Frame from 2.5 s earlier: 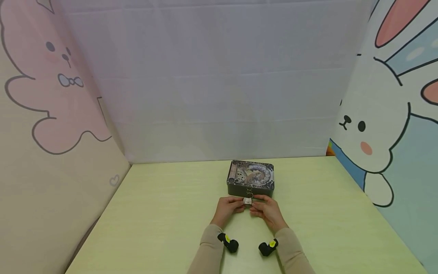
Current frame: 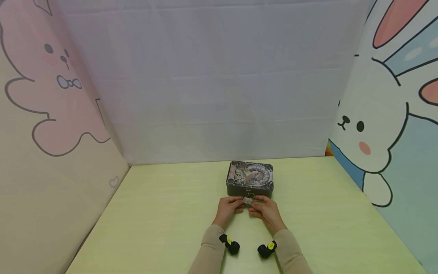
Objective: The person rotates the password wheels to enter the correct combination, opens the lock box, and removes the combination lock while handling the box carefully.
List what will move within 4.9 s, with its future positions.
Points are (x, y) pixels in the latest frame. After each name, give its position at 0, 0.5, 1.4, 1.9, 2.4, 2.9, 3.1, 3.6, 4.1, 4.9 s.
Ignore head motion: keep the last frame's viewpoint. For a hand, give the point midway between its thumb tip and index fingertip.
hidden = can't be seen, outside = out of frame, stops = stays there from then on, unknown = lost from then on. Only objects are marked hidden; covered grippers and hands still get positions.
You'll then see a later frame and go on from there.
small silver combination padlock: (248, 201) (248, 201) (248, 202) (247, 203) (247, 204) (245, 207) (245, 210) (244, 221) (244, 232) (247, 252)
left hand: (242, 200) (242, 200) (243, 202) (242, 202) (242, 204) (240, 208) (240, 210) (240, 220) (240, 232) (244, 253)
right hand: (252, 201) (252, 200) (252, 201) (251, 201) (251, 202) (249, 204) (249, 206) (247, 216) (247, 227) (248, 248)

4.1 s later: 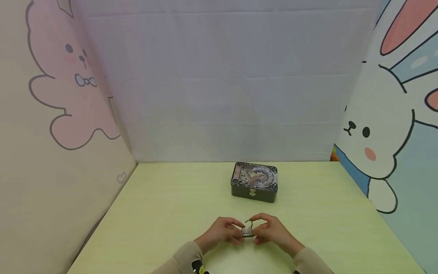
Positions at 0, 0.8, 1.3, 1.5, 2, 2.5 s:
small silver combination padlock: (247, 231) (250, 250) (249, 259) stops
left hand: (243, 231) (246, 251) (246, 257) stops
right hand: (250, 226) (251, 246) (251, 254) (251, 255) (250, 256) (248, 255)

